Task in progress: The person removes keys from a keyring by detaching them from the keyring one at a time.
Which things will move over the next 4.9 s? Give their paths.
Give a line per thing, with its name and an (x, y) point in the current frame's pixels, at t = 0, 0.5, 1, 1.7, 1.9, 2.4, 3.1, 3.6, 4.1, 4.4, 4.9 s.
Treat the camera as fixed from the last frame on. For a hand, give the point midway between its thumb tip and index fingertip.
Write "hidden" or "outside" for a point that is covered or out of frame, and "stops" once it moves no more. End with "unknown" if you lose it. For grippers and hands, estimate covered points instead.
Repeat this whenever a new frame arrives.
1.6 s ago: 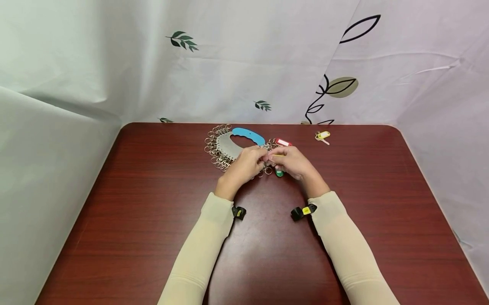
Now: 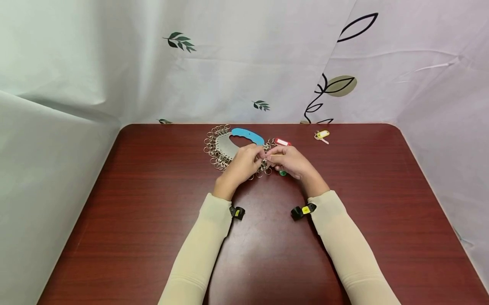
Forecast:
key with yellow tag: (271, 159) (272, 160) (272, 159) (273, 159) (273, 160) (274, 157) (274, 157) (274, 155) (273, 156) (279, 152) (300, 141)
right hand: (263, 157) (262, 159) (261, 160) (262, 158) (262, 159) (264, 156) (263, 155) (262, 152) (261, 153) (266, 150) (290, 136)

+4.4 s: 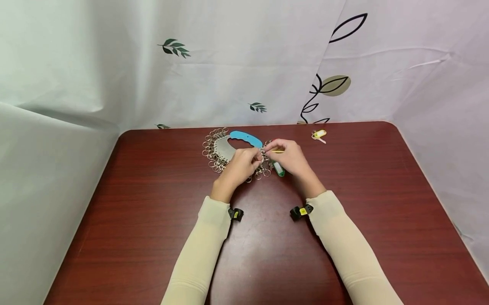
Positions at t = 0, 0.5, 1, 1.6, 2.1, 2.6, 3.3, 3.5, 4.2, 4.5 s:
key with yellow tag: (276, 152) (297, 141) (299, 146) (323, 138) (337, 138) (344, 139) (322, 140) (321, 141) (329, 144) (329, 144)
left hand: (258, 160) (259, 162) (259, 163) (260, 171) (251, 173) (224, 178) (212, 180) (214, 181) (231, 169) (239, 168)
right hand: (263, 151) (287, 137) (297, 132) (322, 130) (340, 129) (345, 130) (321, 140) (319, 140) (272, 160) (272, 165)

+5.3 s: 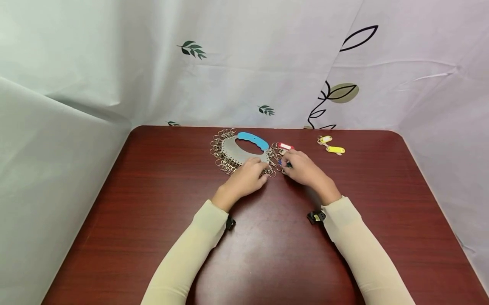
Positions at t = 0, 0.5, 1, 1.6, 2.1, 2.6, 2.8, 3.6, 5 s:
key with green tag: (287, 167) (289, 179) (286, 175) (280, 176) (280, 175) (278, 173) (282, 173) stops
left hand: (265, 172) (272, 172) (271, 170) (268, 167) (266, 166) (266, 163) (267, 161) (269, 165) (271, 163)
right hand: (283, 168) (281, 165) (279, 164) (275, 163) stops

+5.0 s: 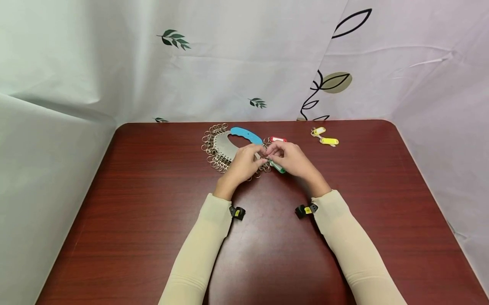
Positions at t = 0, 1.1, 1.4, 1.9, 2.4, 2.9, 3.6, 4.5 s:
key with green tag: (277, 167) (271, 166) (270, 166) (267, 165) (265, 164) (270, 167) stops

